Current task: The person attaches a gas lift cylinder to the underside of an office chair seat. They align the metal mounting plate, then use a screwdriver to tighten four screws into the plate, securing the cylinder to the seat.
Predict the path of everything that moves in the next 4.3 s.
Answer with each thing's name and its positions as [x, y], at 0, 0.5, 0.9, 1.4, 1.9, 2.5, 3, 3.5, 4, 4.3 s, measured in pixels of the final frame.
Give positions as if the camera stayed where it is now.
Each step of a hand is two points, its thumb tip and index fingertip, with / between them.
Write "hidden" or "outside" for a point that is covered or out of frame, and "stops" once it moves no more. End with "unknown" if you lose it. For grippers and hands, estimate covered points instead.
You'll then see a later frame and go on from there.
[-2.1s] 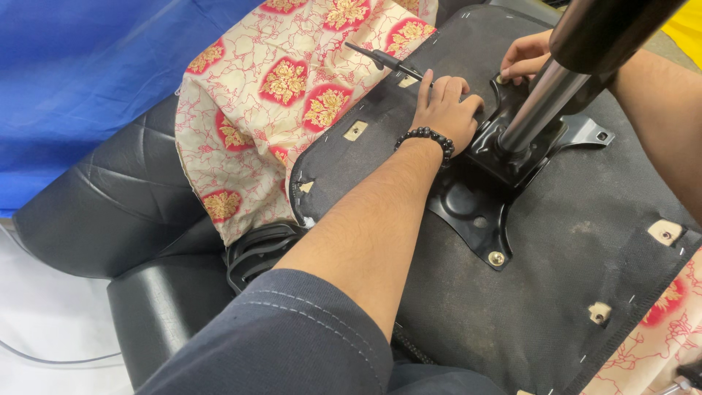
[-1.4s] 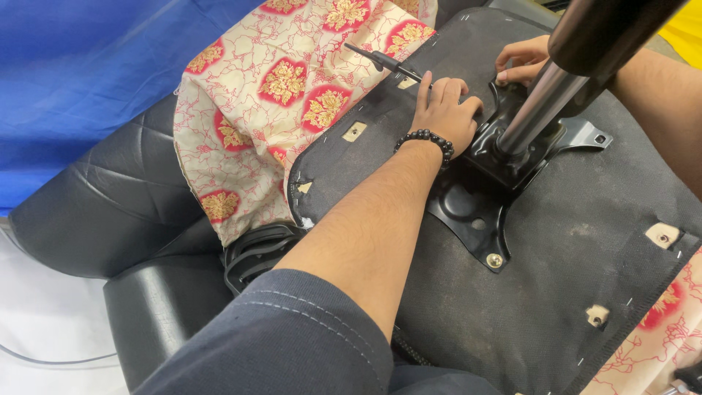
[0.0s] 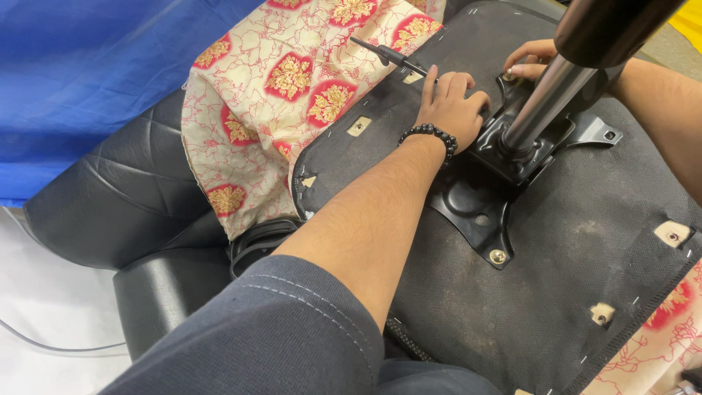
right hand: [513, 76]/[507, 72] [514, 81]/[508, 72] [517, 75]/[514, 76] [546, 82]/[515, 61] [551, 85]/[519, 74] [554, 88]/[526, 54] [548, 91]/[513, 75] [549, 100]/[510, 80] [522, 86]/[505, 74] [525, 78]/[526, 76]

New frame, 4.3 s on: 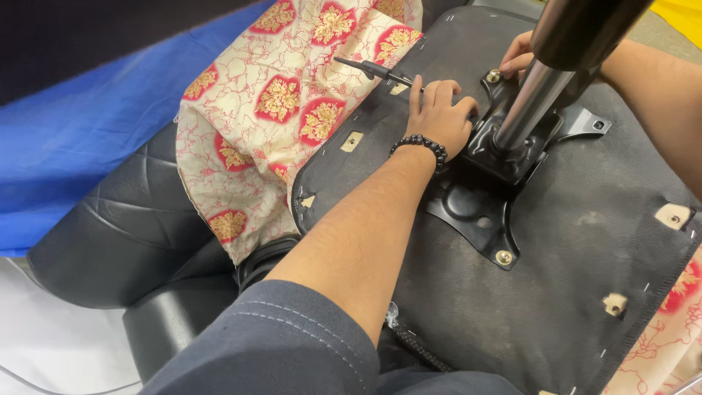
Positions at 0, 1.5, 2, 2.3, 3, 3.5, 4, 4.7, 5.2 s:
left hand: [464, 123]/[474, 112] [468, 122]/[476, 110] [469, 120]/[478, 106] [469, 120]/[477, 105] [468, 119]/[475, 105] [479, 121]/[486, 106] [475, 123]/[479, 111] [474, 131]/[479, 121] [473, 105]/[479, 89]
right hand: [506, 73]/[508, 71] [496, 76]/[492, 66] [495, 71]/[497, 68] [496, 69]/[491, 67] [494, 63]/[493, 64] [628, 52]/[617, 63] outside outside outside

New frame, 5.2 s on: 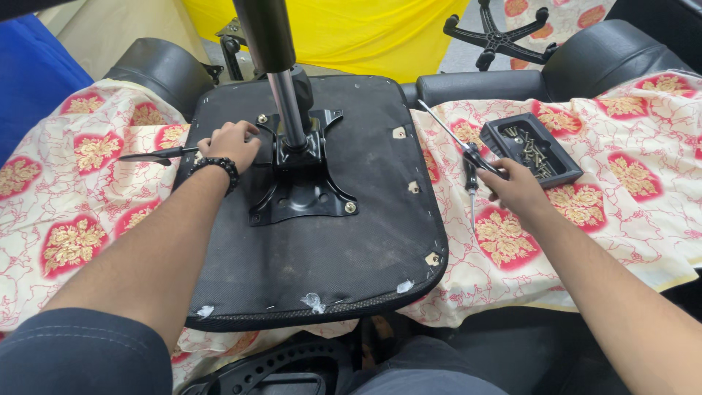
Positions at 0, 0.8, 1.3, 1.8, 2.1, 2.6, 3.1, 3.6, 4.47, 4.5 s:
long black-handled screwdriver: [467, 149] [373, 72] [345, 71] [340, 68] [336, 68] [334, 67] [332, 73] [330, 71] [310, 43] [308, 42]
left hand: [255, 143]/[254, 134] [263, 112]/[251, 116] [267, 108]/[254, 112] [260, 114]/[257, 115] [264, 108]/[251, 110] [264, 116]/[252, 113] [264, 116]/[255, 116] [263, 112]/[260, 110] [244, 114]/[253, 108] [244, 114]/[253, 108]
right hand: [479, 175]/[484, 174] [397, 94]/[390, 90] [369, 89]/[364, 85] [366, 85]/[361, 79] [362, 85]/[357, 77] [358, 78]/[357, 70] [357, 79]/[355, 72] [355, 77]/[352, 68] [328, 26]/[331, 10] [326, 23]/[328, 6]

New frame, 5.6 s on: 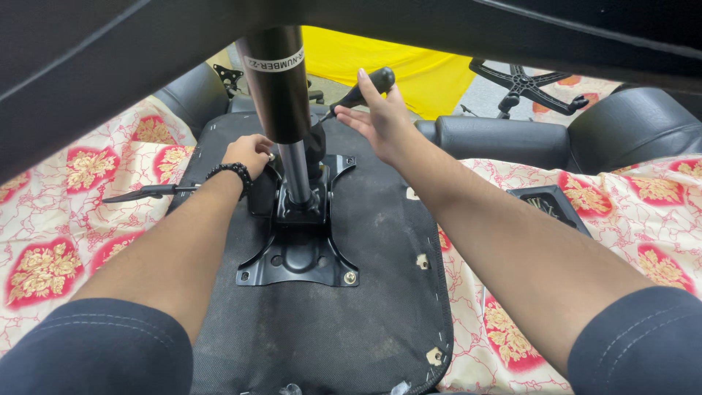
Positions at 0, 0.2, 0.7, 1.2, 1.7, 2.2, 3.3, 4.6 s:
long black-handled screwdriver: [335, 109] [328, 100] [320, 92] [328, 51] [276, 108] [269, 93] [274, 107] [273, 122]
left hand: [264, 154]/[270, 142] [255, 156]/[264, 142] [270, 154]/[273, 142] [283, 144]/[275, 142] [278, 137]/[272, 140] [275, 138]/[270, 138] [269, 146]/[270, 137] [274, 152]/[269, 136]
right hand: [362, 75]/[367, 77] [351, 76]/[352, 77] [336, 63]/[335, 65] [309, 65]/[314, 51] [293, 68]/[280, 76] [258, 90]/[267, 101] [274, 85]/[271, 82] [275, 98]/[269, 90]

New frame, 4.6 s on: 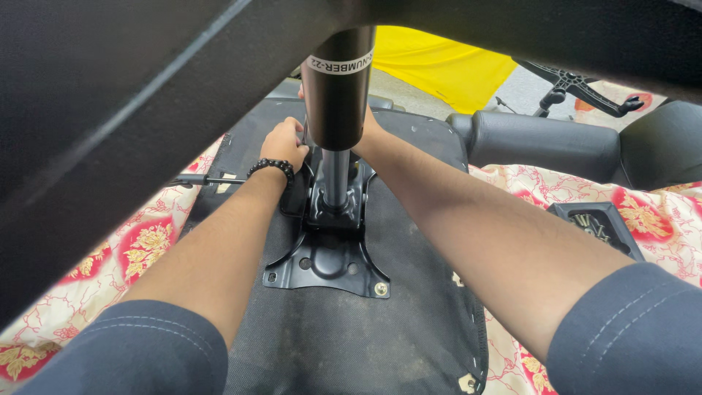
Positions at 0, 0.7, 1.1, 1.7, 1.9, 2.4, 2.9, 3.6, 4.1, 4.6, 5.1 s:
long black-handled screwdriver: [306, 118] [307, 121] [314, 123] [313, 129] [312, 128] [312, 126] [307, 113] [290, 87] [283, 70] [294, 105] [304, 138]
left hand: [304, 149]/[299, 132] [307, 149]/[302, 144] [288, 147]/[298, 137] [292, 148]/[303, 137] [295, 146]/[304, 138] [313, 142]/[308, 140] [312, 134]/[307, 138] [312, 136]/[304, 140] [311, 137]/[305, 141] [306, 135]/[302, 134] [307, 127]/[302, 138]
right hand: [312, 94]/[306, 85] [325, 86]/[320, 84] [328, 91]/[321, 90] [328, 96]/[323, 94] [328, 94]/[321, 92] [320, 95]/[314, 90] [302, 95]/[306, 92] [289, 94]/[293, 99] [284, 88]/[295, 102] [291, 88]/[295, 96] [301, 89]/[292, 90]

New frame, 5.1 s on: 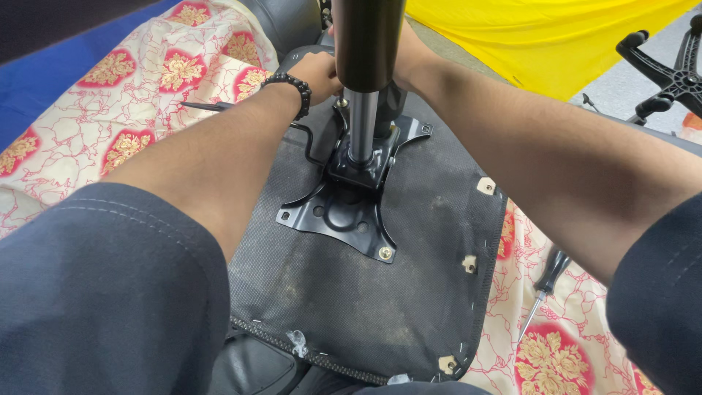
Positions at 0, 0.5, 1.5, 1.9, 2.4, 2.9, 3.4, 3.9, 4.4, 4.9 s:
long black-handled screwdriver: [340, 86] [330, 28] [343, 86] [341, 88] hidden hidden hidden hidden hidden hidden
left hand: [347, 77]/[341, 88] [343, 77]/[341, 83] [346, 73]/[342, 79] [344, 72]/[341, 82] [348, 79]/[337, 81] [346, 79]/[337, 81] [347, 75]/[340, 76] [344, 74]/[341, 73] [346, 71]/[344, 68] [347, 71]/[343, 75]
right hand: [343, 28]/[335, 28] [329, 30]/[331, 41] [338, 23]/[335, 31] [334, 27]/[336, 27] [337, 27]/[334, 31] [332, 30]/[336, 38] [332, 19]/[343, 49] [326, 27]/[331, 41] [329, 17]/[332, 36] [330, 15]/[344, 45]

